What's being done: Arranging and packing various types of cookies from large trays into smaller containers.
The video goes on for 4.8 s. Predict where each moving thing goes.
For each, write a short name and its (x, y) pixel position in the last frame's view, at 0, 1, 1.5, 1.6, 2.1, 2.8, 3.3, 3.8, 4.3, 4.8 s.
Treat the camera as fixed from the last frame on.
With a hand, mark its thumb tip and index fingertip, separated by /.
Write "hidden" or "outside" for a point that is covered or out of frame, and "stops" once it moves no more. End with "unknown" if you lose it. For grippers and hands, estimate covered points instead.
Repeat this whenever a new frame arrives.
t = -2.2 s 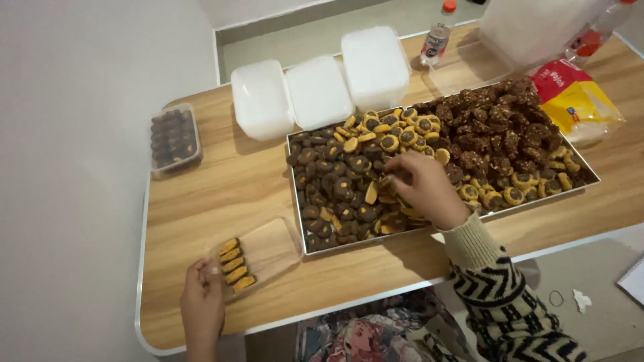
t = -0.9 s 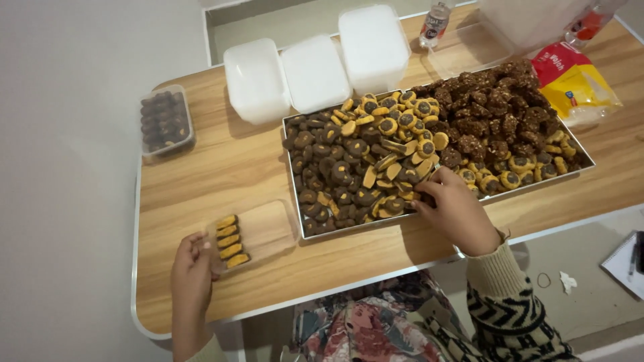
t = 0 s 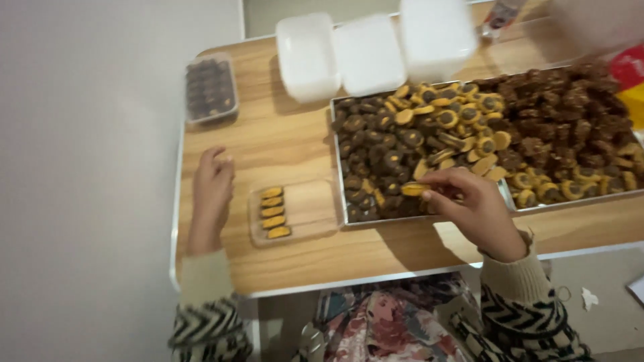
oblong yellow and chocolate cookie: (414, 189) (298, 227) stops
oblong yellow and chocolate cookie: hidden hidden hidden hidden hidden hidden (448, 138) (476, 128) (479, 127) (486, 122)
left hand: (229, 161)/(226, 151) (259, 167)/(261, 157) (262, 170)/(263, 157) (263, 172)/(264, 158) (262, 166)/(262, 158) (242, 161)/(246, 156) (238, 163)/(243, 159) stops
right hand: (421, 199)/(422, 183) (306, 224)/(304, 218) (301, 227)/(304, 221) (302, 227)/(304, 222) (303, 214)/(300, 209) (474, 148)/(472, 138) (451, 148)/(457, 137) (483, 133)/(483, 125) (477, 138)/(487, 123) (490, 131)/(496, 122)

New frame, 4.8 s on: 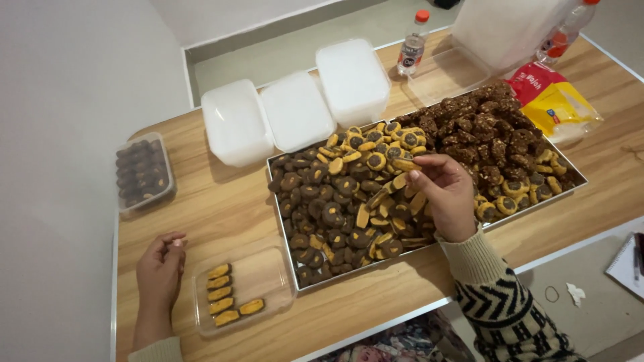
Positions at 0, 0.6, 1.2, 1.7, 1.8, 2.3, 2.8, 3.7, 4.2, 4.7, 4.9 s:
oblong yellow and chocolate cookie: (406, 165) (405, 165) (397, 168) (292, 239) (262, 264) (251, 289) (247, 295) stops
oblong tan and chocolate cookie: hidden hidden hidden hidden hidden hidden hidden hidden (375, 198) (375, 194) (374, 184)
left hand: (178, 242)/(187, 238) (177, 242)/(184, 238) (176, 232)/(180, 228) (179, 229)/(184, 224) (179, 231)/(184, 226) (175, 237)/(181, 231) stops
right hand: (411, 173)/(415, 162) (407, 174)/(415, 165) (401, 180)/(410, 168) (299, 246)/(296, 230) (276, 271)/(266, 261) (260, 290)/(254, 282) (251, 292)/(247, 288) (380, 191)/(375, 184) (378, 209)/(370, 196) (369, 199)/(366, 187) (377, 181)/(377, 162)

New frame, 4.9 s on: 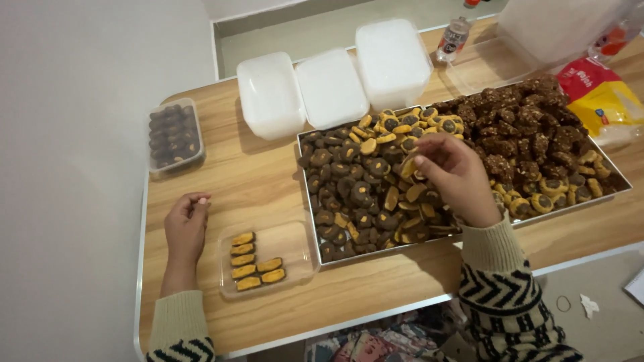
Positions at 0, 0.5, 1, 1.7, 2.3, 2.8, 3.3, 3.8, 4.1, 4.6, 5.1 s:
oblong tan and chocolate cookie: (409, 166) (404, 153) (395, 171) stops
oblong yellow and chocolate cookie: (391, 198) (391, 198) (391, 198) (390, 202) (408, 170) (358, 193) (274, 245) (269, 249) (268, 251) stops
right hand: (414, 162)/(416, 143) (415, 168)/(416, 145) (411, 174)/(408, 163) (395, 214)/(389, 202) (412, 185)/(413, 159) (364, 205)/(362, 183) (288, 252)/(274, 243) (281, 249)/(271, 242) (282, 246)/(272, 246) (283, 246)/(268, 246) (367, 174)/(353, 167)

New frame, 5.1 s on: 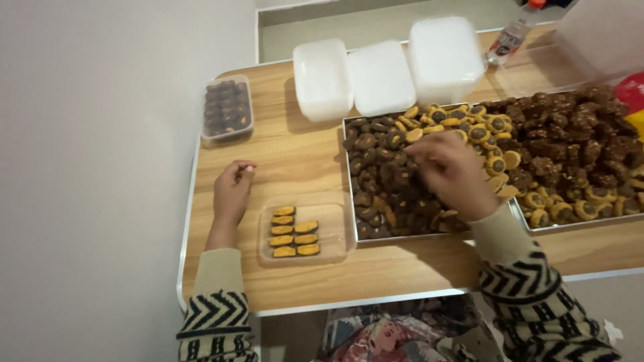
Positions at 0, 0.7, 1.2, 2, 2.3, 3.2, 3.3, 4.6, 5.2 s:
oblong yellow and chocolate cookie: hidden hidden (456, 184) (463, 161) (441, 165) (334, 202) (346, 193) (451, 176) (440, 185)
right hand: (418, 160)/(405, 151) (446, 179)/(443, 168) (454, 197)/(454, 179) (478, 155)/(468, 149) (449, 175)/(447, 154) (344, 212)/(342, 196) (354, 207)/(356, 186) (464, 176)/(454, 167) (498, 149)/(480, 141)

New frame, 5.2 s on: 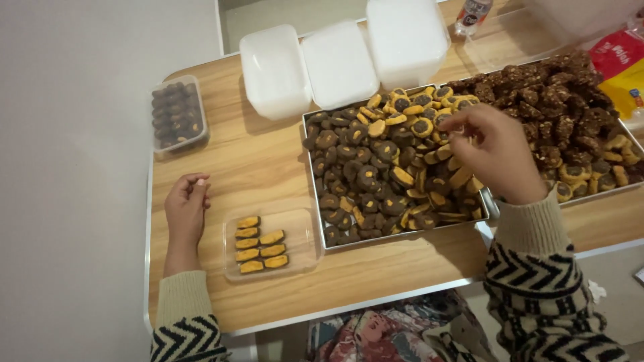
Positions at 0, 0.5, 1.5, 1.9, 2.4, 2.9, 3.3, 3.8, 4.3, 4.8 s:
round yellow cookie with chocolate center: hidden hidden hidden (443, 125) (443, 125) (443, 125) (443, 125) (444, 125) (448, 119) (464, 107)
left hand: (202, 181)/(207, 178) (201, 183)/(206, 177) (199, 183)/(203, 177) (194, 174)/(195, 172) (193, 174)/(193, 172) (197, 173)/(200, 169) stops
right hand: (457, 137)/(438, 129) (431, 118)/(427, 106) (480, 107)/(467, 99) (471, 116)/(458, 103) (467, 119)/(456, 98) (463, 121)/(454, 106) (465, 113)/(458, 101) (446, 124)/(450, 106) (441, 137)/(445, 115) (450, 123)/(456, 99)

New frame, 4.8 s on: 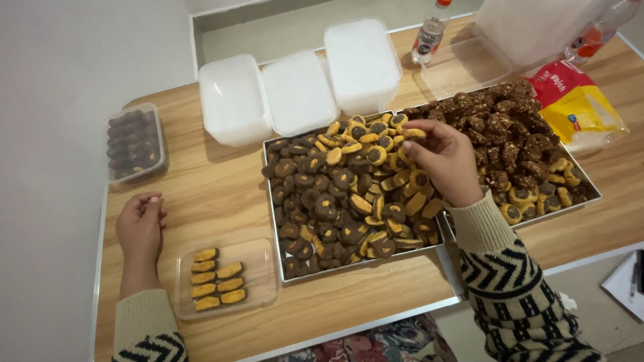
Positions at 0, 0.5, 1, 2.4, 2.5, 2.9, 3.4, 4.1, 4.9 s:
right hand: (401, 149)/(406, 126) (408, 146)/(404, 122) (410, 141)/(403, 126) (383, 162)/(380, 144) (383, 160)/(381, 141) (387, 160)/(383, 145) (389, 156)/(384, 142) (386, 160)/(380, 147) (399, 152)/(386, 139)

